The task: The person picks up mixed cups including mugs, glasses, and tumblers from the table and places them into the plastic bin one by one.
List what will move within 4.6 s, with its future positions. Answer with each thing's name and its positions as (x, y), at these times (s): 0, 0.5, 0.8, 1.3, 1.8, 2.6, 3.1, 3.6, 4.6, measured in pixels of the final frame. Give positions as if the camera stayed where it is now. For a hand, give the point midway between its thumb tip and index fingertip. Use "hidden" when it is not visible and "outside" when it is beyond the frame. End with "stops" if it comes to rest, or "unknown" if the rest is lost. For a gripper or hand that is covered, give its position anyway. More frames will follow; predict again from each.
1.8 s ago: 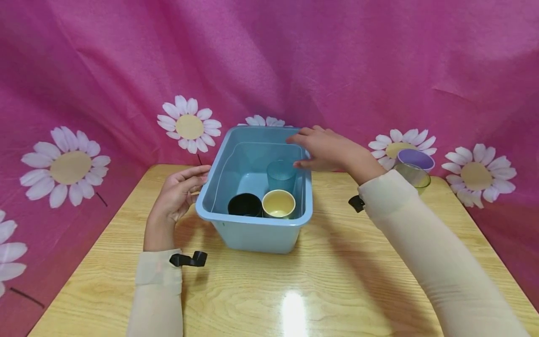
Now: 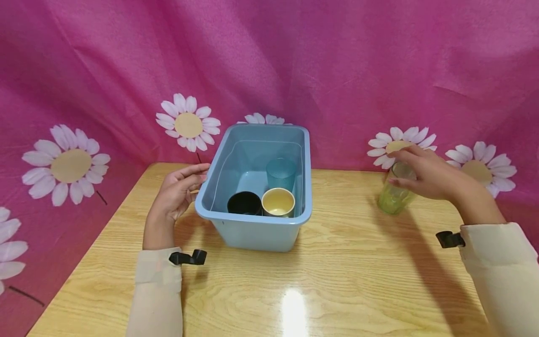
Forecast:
translucent green glass: (398, 190) (396, 189) (396, 189) (397, 190) (397, 189) (391, 177) (380, 160) (369, 140) (309, 127)
right hand: (387, 171) (388, 173) (390, 174) (391, 176) (388, 178) (378, 167) (369, 153) (355, 132) (300, 118)

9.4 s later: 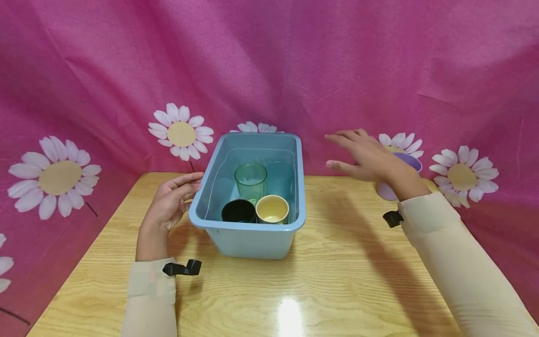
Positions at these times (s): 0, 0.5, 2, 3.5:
purple plastic cup: (398, 178) (398, 178) (392, 179) (328, 132)
right hand: (326, 152) (365, 155) (381, 166) (323, 126)

